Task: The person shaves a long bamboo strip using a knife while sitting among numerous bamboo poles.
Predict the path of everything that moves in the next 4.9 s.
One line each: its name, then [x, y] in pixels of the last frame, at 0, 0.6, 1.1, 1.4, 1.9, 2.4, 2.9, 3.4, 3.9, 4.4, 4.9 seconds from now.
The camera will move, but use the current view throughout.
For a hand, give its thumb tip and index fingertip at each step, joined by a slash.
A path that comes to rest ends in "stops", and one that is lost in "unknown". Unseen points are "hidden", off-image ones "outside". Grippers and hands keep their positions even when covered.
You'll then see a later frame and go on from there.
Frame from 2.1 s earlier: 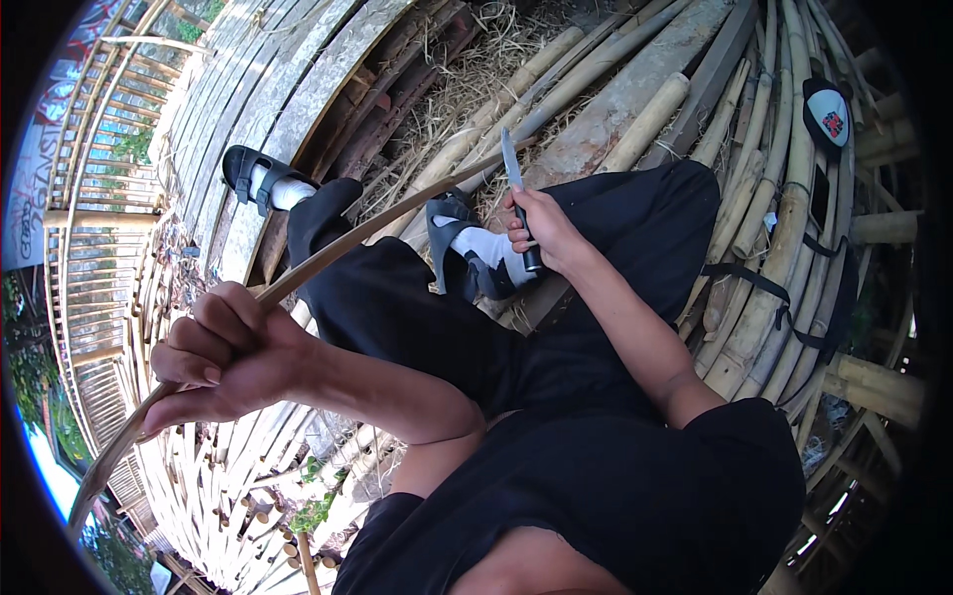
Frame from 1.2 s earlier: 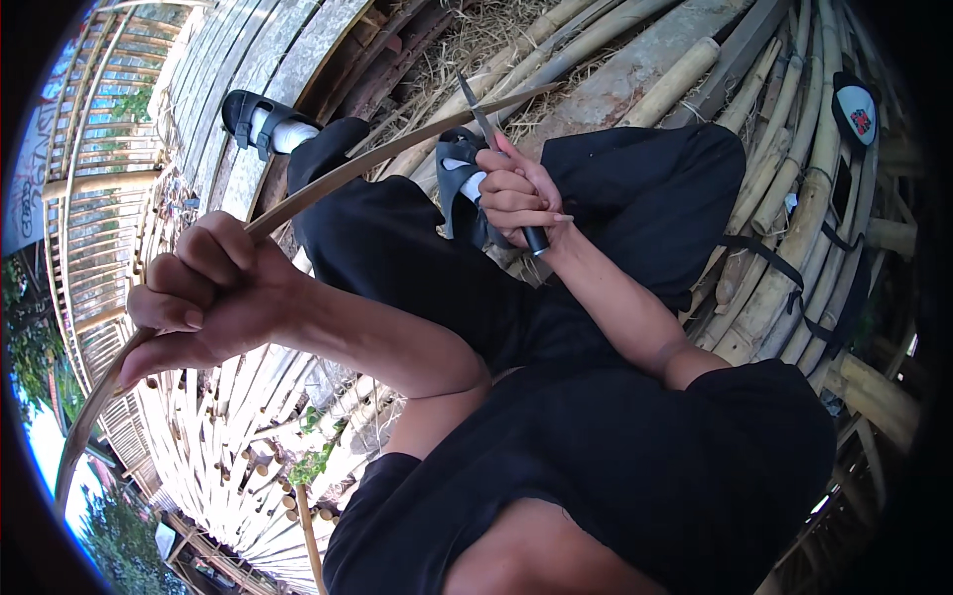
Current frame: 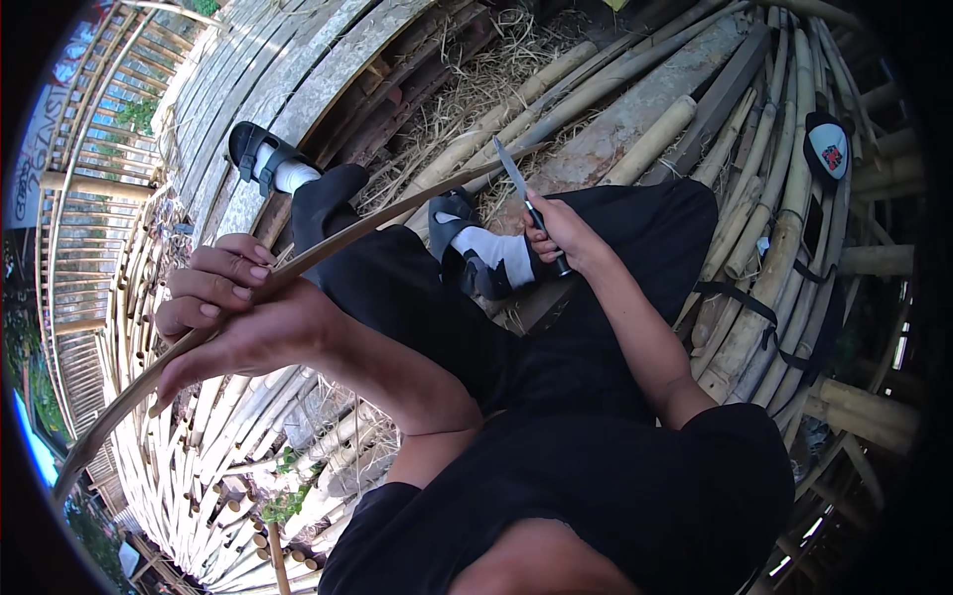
long bamboo strip: [298, 265] [291, 263] [291, 261] [298, 259] [283, 259] [289, 269] [282, 262] [285, 253] [268, 254] [269, 255] [256, 258]
black-handled knife: [527, 202] [490, 216] [501, 219] [481, 224] [478, 196] [493, 213] [518, 197] [462, 213] [462, 213] [463, 220] [485, 149]
thin bamboo shaving: hidden hidden hidden hidden [364, 186] [382, 189] [402, 170] [381, 176] [364, 170] [330, 200] [328, 211]
left hand: [169, 419]/[208, 307] [164, 404]/[212, 302] [162, 399]/[211, 299] [162, 406]/[212, 302] [164, 399]/[210, 292] [166, 412]/[213, 305] [169, 412]/[217, 295] [157, 390]/[215, 280] [155, 383]/[210, 274] [156, 387]/[209, 282] [155, 374]/[206, 269]
right hand: [529, 191]/[530, 223] [484, 233]/[499, 239] [498, 226]/[508, 243] [493, 238]/[511, 242] [494, 225]/[509, 254] [498, 237]/[519, 240] [511, 224]/[531, 227] [475, 234]/[497, 235] [471, 236]/[497, 245] [483, 235]/[508, 241] [468, 176]/[480, 195]

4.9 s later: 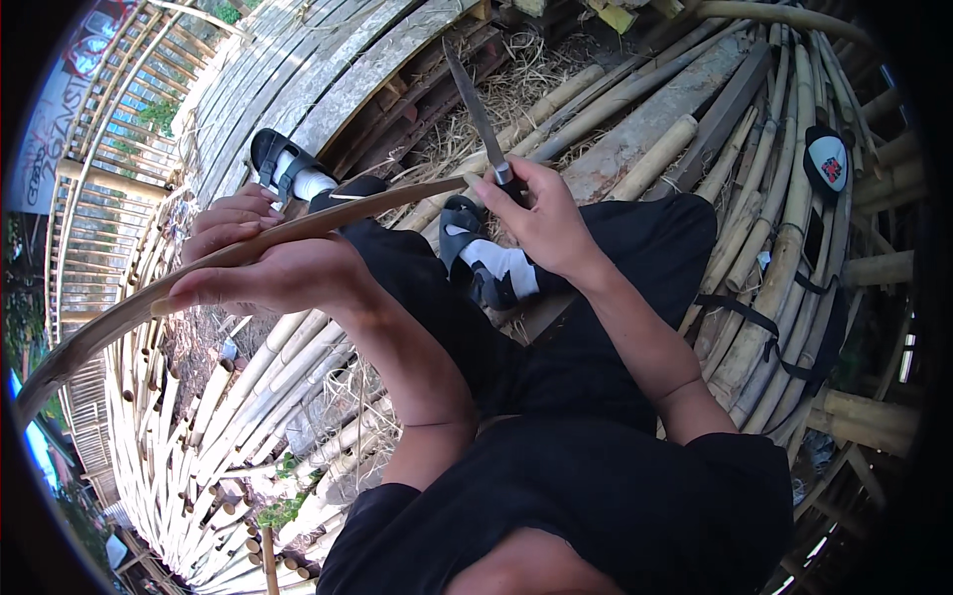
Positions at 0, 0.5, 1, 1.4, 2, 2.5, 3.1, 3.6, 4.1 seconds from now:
long bamboo strip: [286, 232] [268, 236] [266, 218] [297, 212] [383, 183] [371, 190] [340, 207] [333, 213] [340, 211]
black-handled knife: [496, 158] [464, 145] [506, 91] [602, 40] [525, 193] [507, 185] [471, 180] [487, 183] [500, 183]
thin bamboo shaving: [354, 196] [389, 166] [393, 78] [540, 20] hidden hidden hidden hidden hidden
left hand: [176, 327]/[238, 239] [177, 313]/[241, 234] [162, 278]/[241, 227] [179, 284]/[246, 205] [252, 168]/[320, 216] [250, 171]/[296, 218] [258, 194]/[284, 152] [274, 188]/[284, 147] [264, 199]/[305, 162]
right hand: [479, 181]/[489, 201] [430, 166]/[436, 186] [457, 90]/[470, 121] [572, 39]/[601, 78] [522, 201]/[532, 205] [508, 198]/[513, 208] [486, 180]/[492, 222] [495, 184]/[506, 224] [506, 189]/[513, 226]

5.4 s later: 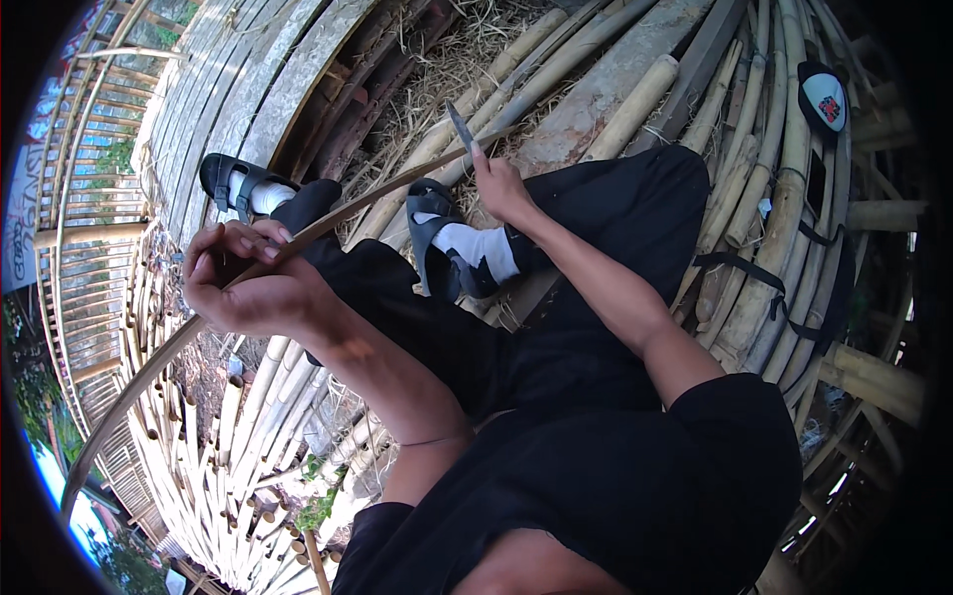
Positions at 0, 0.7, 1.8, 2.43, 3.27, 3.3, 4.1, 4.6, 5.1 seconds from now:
long bamboo strip: [295, 244] [294, 235] [255, 433] [284, 268] [239, 200] [240, 198] [275, 211] [264, 206] [260, 221]
black-handled knife: [472, 146] [510, 133] [563, 130] [545, 140] [467, 140] [465, 143] [466, 148] stops
right hand: [479, 146]/[488, 176] [510, 135]/[511, 159] [557, 126]/[555, 155] [534, 137]/[536, 158] [474, 132]/[483, 159] [470, 136]/[482, 161] [467, 148]/[478, 175] [471, 154]/[481, 181] [475, 155]/[467, 142]

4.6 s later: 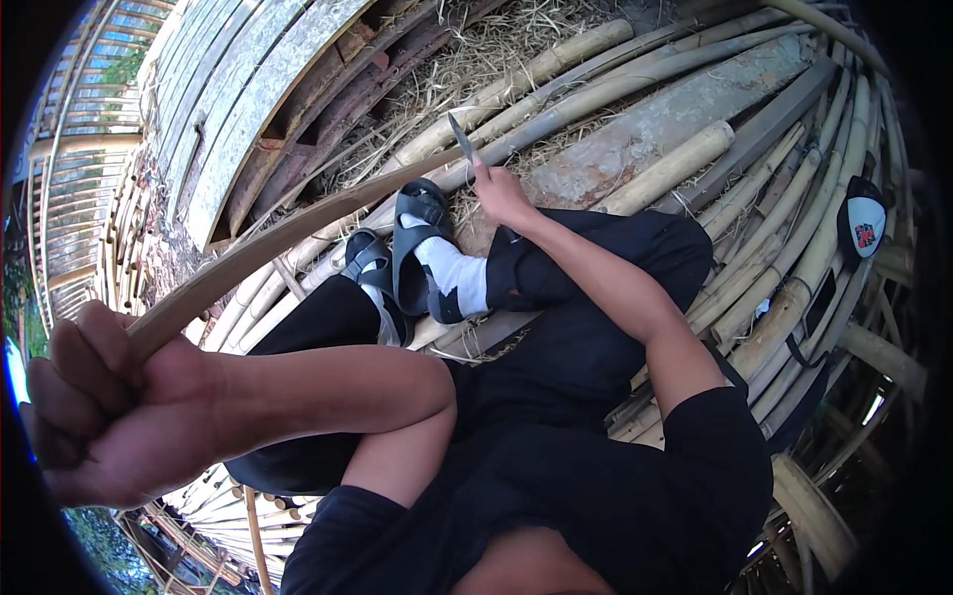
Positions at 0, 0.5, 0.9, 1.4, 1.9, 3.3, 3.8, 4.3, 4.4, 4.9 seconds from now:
long bamboo strip: [211, 281] [211, 284] [214, 274] [212, 276] [215, 263] [193, 261] [187, 257] [180, 261] [186, 264] [193, 302]
black-handled knife: [471, 153] [477, 158] [478, 163] [482, 166] [470, 164] [451, 178] [417, 194] [431, 192] [455, 179] [461, 199]
right hand: [475, 161]/[478, 189] [479, 162]/[475, 143] [476, 169]/[470, 145] [483, 170]/[480, 152] [476, 176]/[468, 155] [464, 196]/[454, 168] [444, 211]/[430, 172] [452, 221]/[436, 179] [462, 208]/[451, 171] [466, 231]/[455, 188]

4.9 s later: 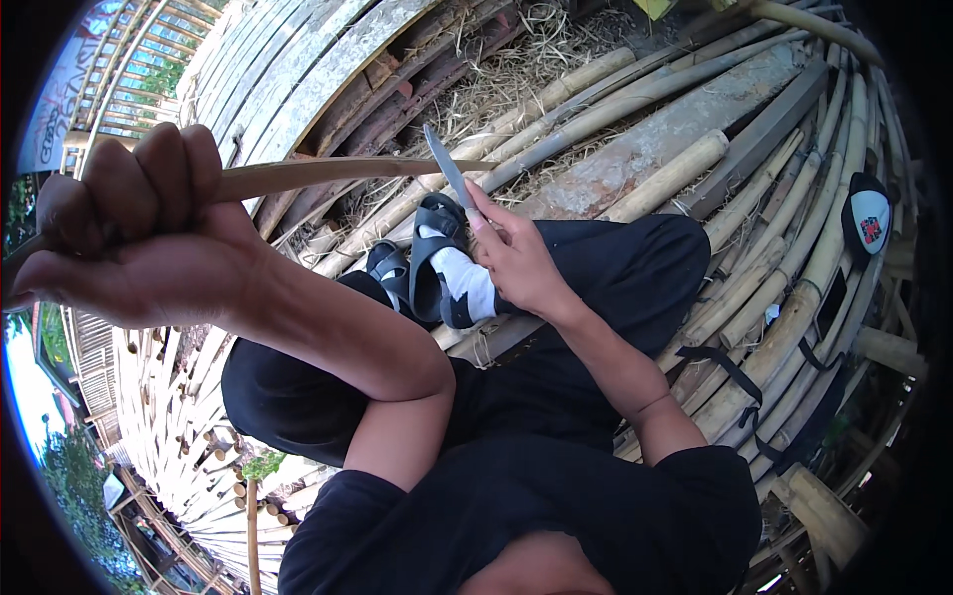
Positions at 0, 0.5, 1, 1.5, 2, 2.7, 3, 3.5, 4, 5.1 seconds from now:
long bamboo strip: [246, 181] [234, 202] [223, 209] [225, 208] [228, 208] [209, 250] [231, 256] [227, 244] [236, 233] [233, 232]
black-handled knife: [465, 198] [428, 219] [435, 195] [443, 191] [452, 190] [410, 203] [482, 215] [468, 197] [452, 194] [494, 192]
right hand: [468, 224]/[460, 190] [445, 249]/[435, 197] [459, 247]/[447, 197] [457, 234]/[446, 185] [464, 232]/[458, 187] [441, 249]/[417, 200] [492, 255]/[488, 214] [475, 235]/[471, 195] [471, 233]/[465, 193] [496, 220]/[494, 188]

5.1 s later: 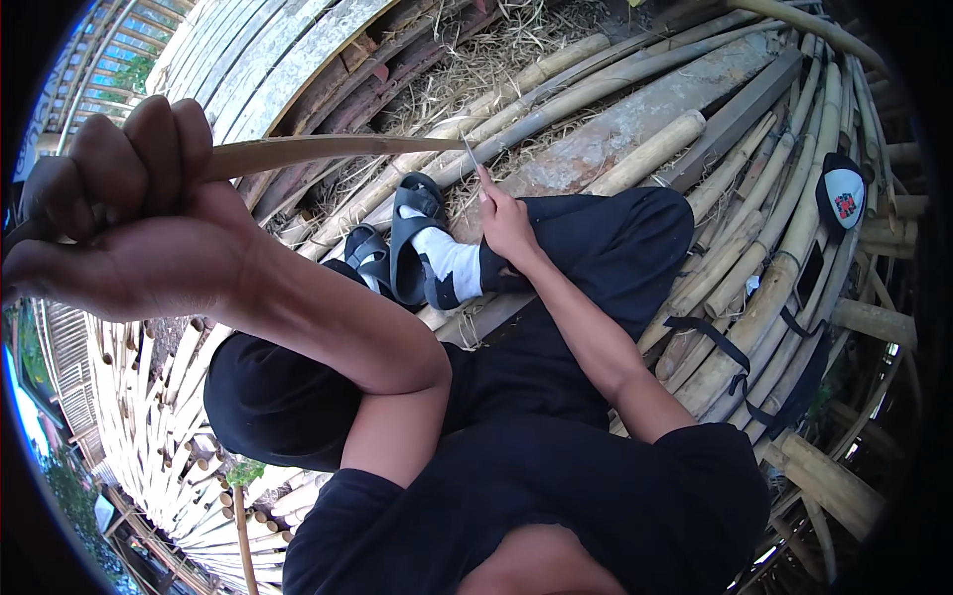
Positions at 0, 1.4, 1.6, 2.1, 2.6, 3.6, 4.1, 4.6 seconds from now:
long bamboo strip: [241, 156] [271, 74] [271, 78] [291, 54] [279, 65] [266, 72] [268, 88] [277, 81]
black-handled knife: [476, 167] [445, 137] [444, 138] [466, 147] [472, 151] [432, 127] [437, 137] [477, 154]
right hand: [479, 195]/[476, 163] [456, 179]/[454, 139] [453, 177]/[456, 136] [464, 179]/[464, 144] [475, 180]/[476, 156] [451, 175]/[451, 134] [461, 179]/[462, 142] [476, 177]/[475, 148]

